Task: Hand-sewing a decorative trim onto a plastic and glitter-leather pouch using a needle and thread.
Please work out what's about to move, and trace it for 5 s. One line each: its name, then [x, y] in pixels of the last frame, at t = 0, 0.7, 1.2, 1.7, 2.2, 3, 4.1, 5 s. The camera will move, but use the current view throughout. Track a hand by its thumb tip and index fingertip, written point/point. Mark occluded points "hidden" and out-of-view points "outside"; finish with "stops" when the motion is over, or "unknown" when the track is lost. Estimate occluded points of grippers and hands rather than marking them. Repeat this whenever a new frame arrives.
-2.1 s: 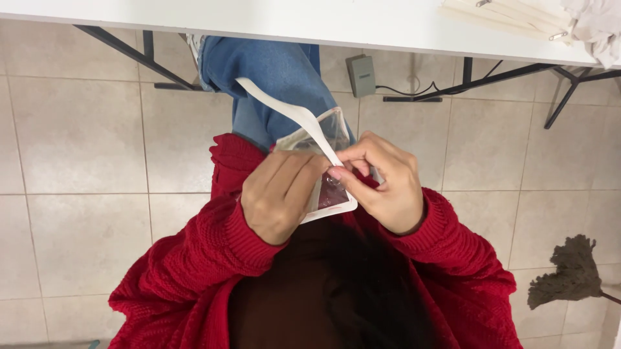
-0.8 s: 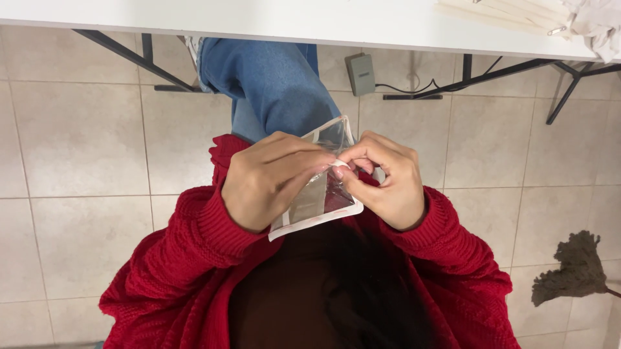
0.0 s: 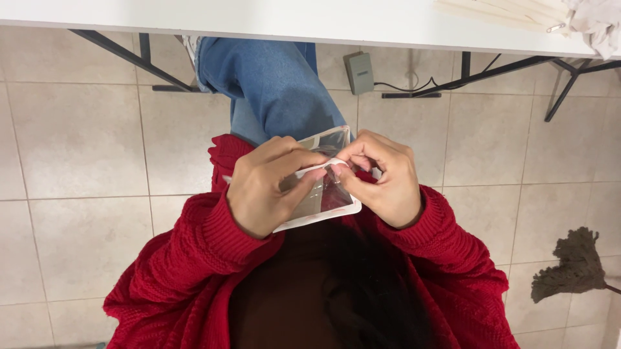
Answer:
left hand: [319, 171]/[326, 166] [325, 164]/[329, 161] [328, 164]/[333, 160] [328, 163]/[333, 159] [334, 161]/[337, 153] [324, 162]/[324, 161] [319, 153]/[324, 155] [318, 158]/[318, 156]
right hand: [334, 163]/[338, 164] [343, 162]/[337, 153] [347, 159]/[344, 155] [346, 156]/[349, 159] [340, 158]/[346, 159] [337, 158]/[339, 157] [334, 153]/[332, 154] [370, 150]/[349, 144]

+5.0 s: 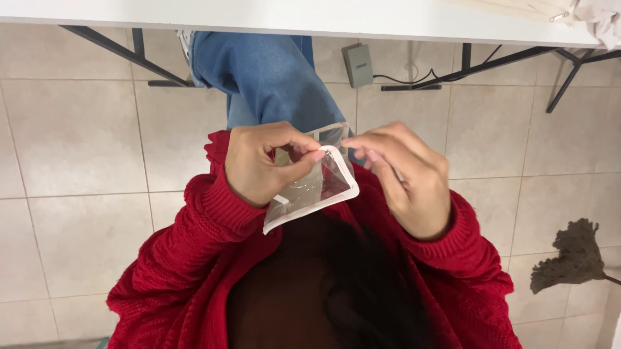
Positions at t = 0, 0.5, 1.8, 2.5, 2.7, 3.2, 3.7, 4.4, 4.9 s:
clear plastic and glitter pouch with white trim: [310, 180] [313, 179] [322, 175] [328, 183] [327, 180] [326, 182] [326, 183] [327, 180] [329, 178]
sewing needle with thread: hidden hidden hidden hidden hidden [412, 128] [419, 131] [428, 135] hidden
left hand: [317, 154]/[317, 152] [325, 154]/[320, 151] [325, 146]/[322, 147] [327, 148]/[326, 150] [328, 153]/[325, 150] [328, 152]/[324, 152] [329, 151]/[330, 153] [329, 157]/[326, 154] [327, 157]/[326, 153]
right hand: [369, 145]/[348, 138] [356, 158]/[356, 156] [354, 161]/[352, 161] [365, 165]/[362, 162] [378, 154]/[372, 143] [413, 124]/[420, 113] [336, 146]/[326, 128] [425, 135]/[445, 130] [365, 150]/[360, 148]

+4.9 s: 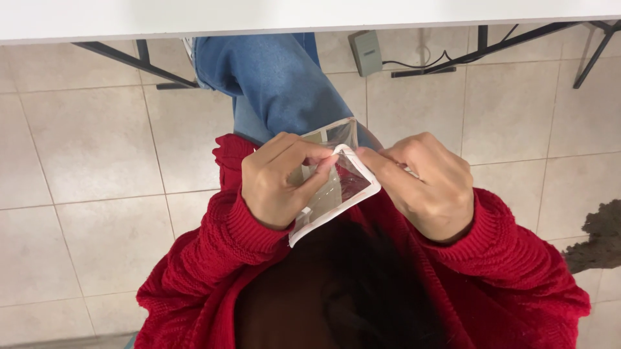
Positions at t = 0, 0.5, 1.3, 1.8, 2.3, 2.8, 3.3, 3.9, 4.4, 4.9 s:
clear plastic and glitter pouch with white trim: [331, 182] [333, 175] [331, 177] [326, 184] [324, 187] [323, 182] [323, 181] [319, 177] [323, 174] [320, 180]
sewing needle with thread: hidden hidden hidden hidden [331, 149] hidden hidden hidden [329, 119] hidden
left hand: [329, 160]/[326, 157] [331, 156]/[329, 153] [328, 156]/[325, 152] [328, 161]/[329, 158] [327, 163]/[330, 163] [326, 165]/[326, 158] [329, 159]/[326, 151] [310, 157]/[312, 154] [313, 156]/[317, 150] [313, 156]/[317, 157]
right hand: [368, 152]/[362, 151] [372, 156]/[367, 158] [354, 153]/[358, 158] [354, 115]/[347, 120] [333, 142]/[326, 149] [394, 66]/[392, 65] [341, 154]/[346, 149] [339, 142]/[349, 145] [339, 110]/[324, 98] [332, 120]/[329, 129]

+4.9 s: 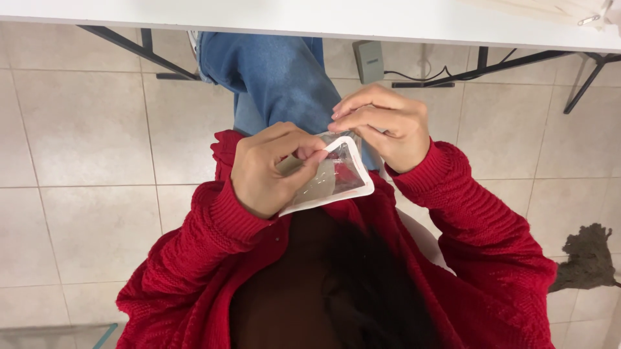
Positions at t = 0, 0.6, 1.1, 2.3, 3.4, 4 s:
left hand: [319, 153]/[323, 154] [320, 157]/[322, 155] [321, 155]/[322, 154] [320, 154]/[320, 147] [314, 153]/[313, 147] [319, 148]/[312, 139]
right hand: [339, 119]/[335, 127] [337, 118]/[334, 129] [337, 122]/[335, 133] [347, 156]/[343, 151] [336, 136]/[345, 137] [335, 133]/[350, 137]

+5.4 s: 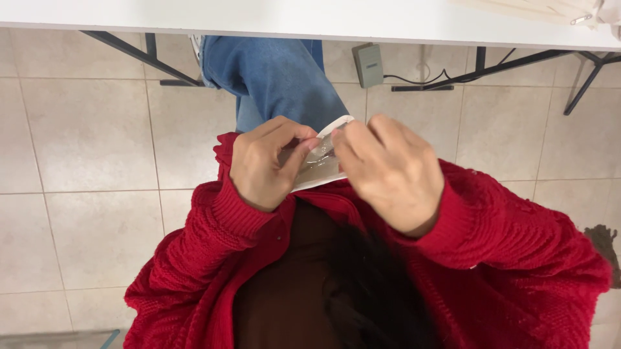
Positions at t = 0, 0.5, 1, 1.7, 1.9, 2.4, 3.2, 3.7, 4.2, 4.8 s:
clear plastic and glitter pouch with white trim: [320, 163] [312, 170] [326, 186] [330, 183] [328, 183] [326, 178] [326, 184] [328, 184] [328, 188] [330, 189]
sewing needle with thread: hidden [319, 131] [337, 122] [357, 113] hidden hidden hidden hidden hidden hidden
left hand: [310, 145]/[311, 139] [309, 147]/[311, 141] [314, 165]/[318, 160] [315, 169]/[320, 165] [318, 169]/[323, 165] [311, 166]/[312, 161] [316, 171]/[316, 165] [318, 169]/[319, 165] stops
right hand: [349, 133]/[344, 130] [341, 145]/[333, 141] [331, 158]/[331, 152] [363, 106]/[364, 108] [377, 104]/[372, 104] [371, 98]/[364, 98] [341, 153]/[335, 155] [344, 152]/[338, 156] [341, 156]/[335, 158] [337, 160]/[334, 160]

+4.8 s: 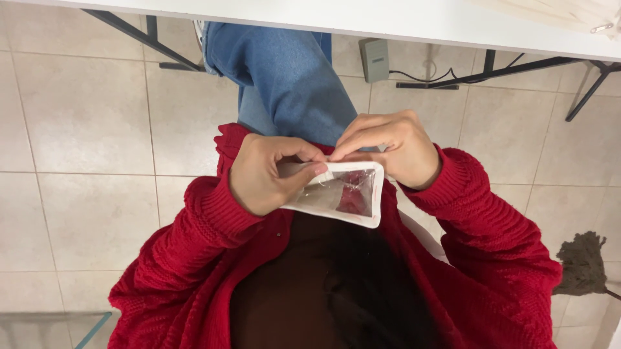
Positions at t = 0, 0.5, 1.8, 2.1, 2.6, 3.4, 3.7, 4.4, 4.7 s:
clear plastic and glitter pouch with white trim: [330, 190] [331, 192] [315, 136] [315, 143] [323, 154] [300, 98] [300, 98] [300, 98] [290, 93]
dark thread snips: hidden hidden hidden hidden [341, 80] outside outside stops
left hand: [319, 173]/[322, 168] [317, 169]/[318, 165] [304, 95]/[310, 98] [300, 90]/[310, 95] [312, 105]/[323, 103] [275, 78]/[282, 71] outside outside [249, 1]/outside
right hand: [339, 161]/[336, 161] [332, 177]/[329, 164] outside unknown

